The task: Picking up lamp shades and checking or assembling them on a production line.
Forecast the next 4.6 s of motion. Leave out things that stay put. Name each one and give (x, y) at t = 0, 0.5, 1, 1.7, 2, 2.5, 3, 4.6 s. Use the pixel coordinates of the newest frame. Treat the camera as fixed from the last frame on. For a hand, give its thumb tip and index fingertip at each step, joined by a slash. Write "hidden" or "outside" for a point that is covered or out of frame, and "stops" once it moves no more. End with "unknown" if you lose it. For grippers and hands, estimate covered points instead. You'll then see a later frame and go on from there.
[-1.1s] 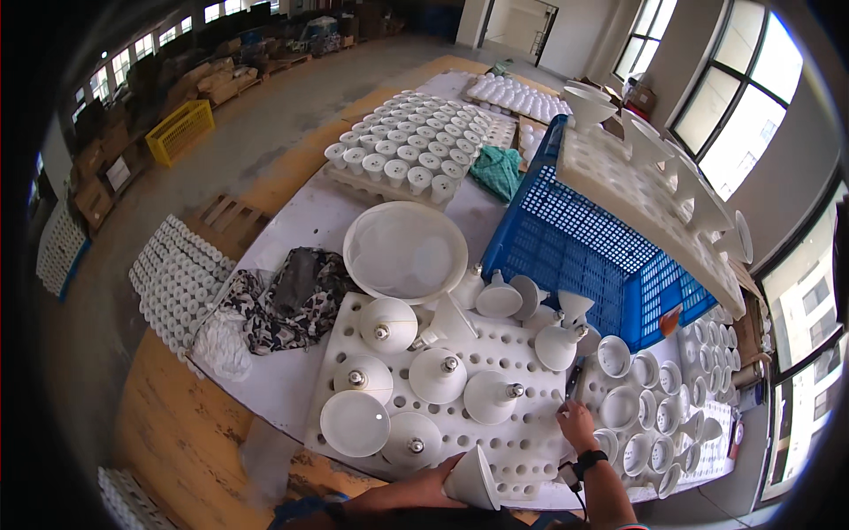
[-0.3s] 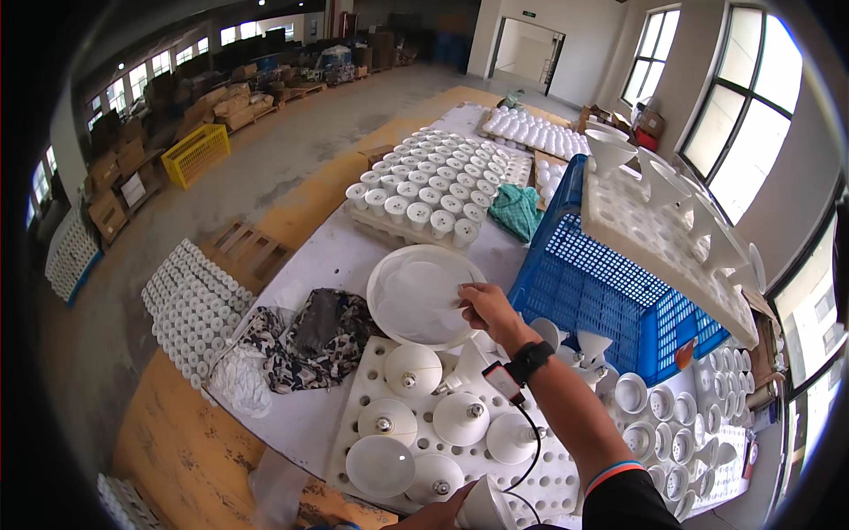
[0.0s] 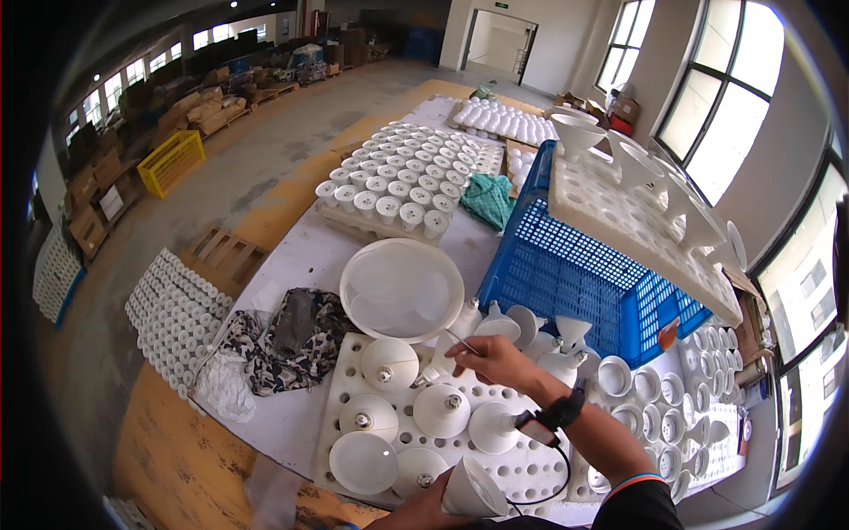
white cone-shaped LED lamp: (474, 490) (471, 459) (686, 211) (618, 148) (616, 157) stops
white cone-shaped LED lamp: (494, 427) (494, 427) (494, 427) (494, 427) (494, 427) (494, 427) (494, 427) (489, 499)
thin metal pry tool: (459, 341) (506, 462) (724, 243) (638, 143) (616, 168) (665, 236) (520, 478) (537, 499)
left hand: (476, 498)/(468, 463) (480, 492)/(472, 468) (465, 486)/(471, 455) (393, 410)/(393, 393) (392, 406)/(390, 389) (367, 417)/(361, 397) (467, 460)/(469, 439) (512, 514)/(475, 471)
right hand: (465, 358)/(452, 354) (507, 489)/(505, 465) (692, 255)/(701, 244) (632, 155)/(639, 158) (618, 173)/(625, 175) (638, 254)/(632, 240) (527, 488)/(522, 473) (554, 513)/(548, 498)

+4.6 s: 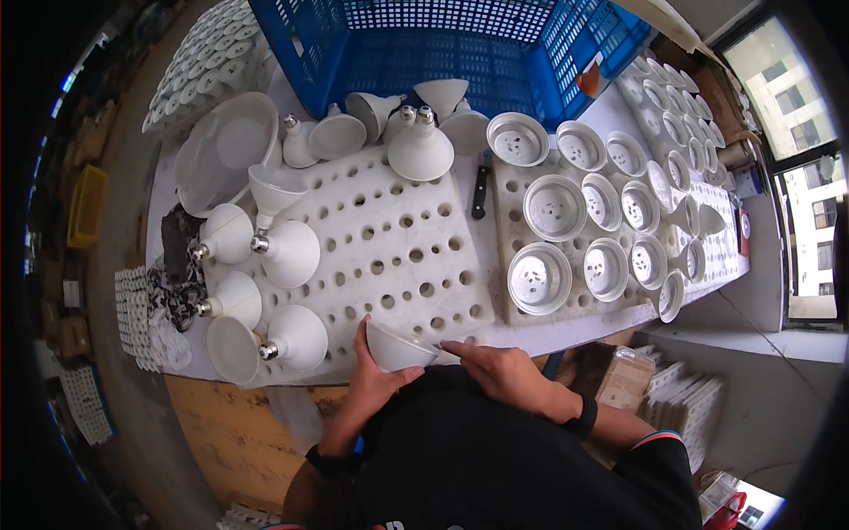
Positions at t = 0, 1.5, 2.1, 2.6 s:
white cone-shaped LED lamp: (402, 350) hidden (324, 351) (259, 375)
thin metal pry tool: (435, 347) (414, 282) (393, 209) hidden
translucent round diffuser disc: (414, 341) hidden (360, 240) (217, 172)
left hand: (418, 370)/(365, 321) (414, 291)/(381, 223) (343, 388)/(330, 339) (241, 373)/(243, 335)
right hand: (466, 364)/(450, 344) (427, 288)/(432, 278) (390, 230)/(389, 241) (242, 167)/(248, 180)

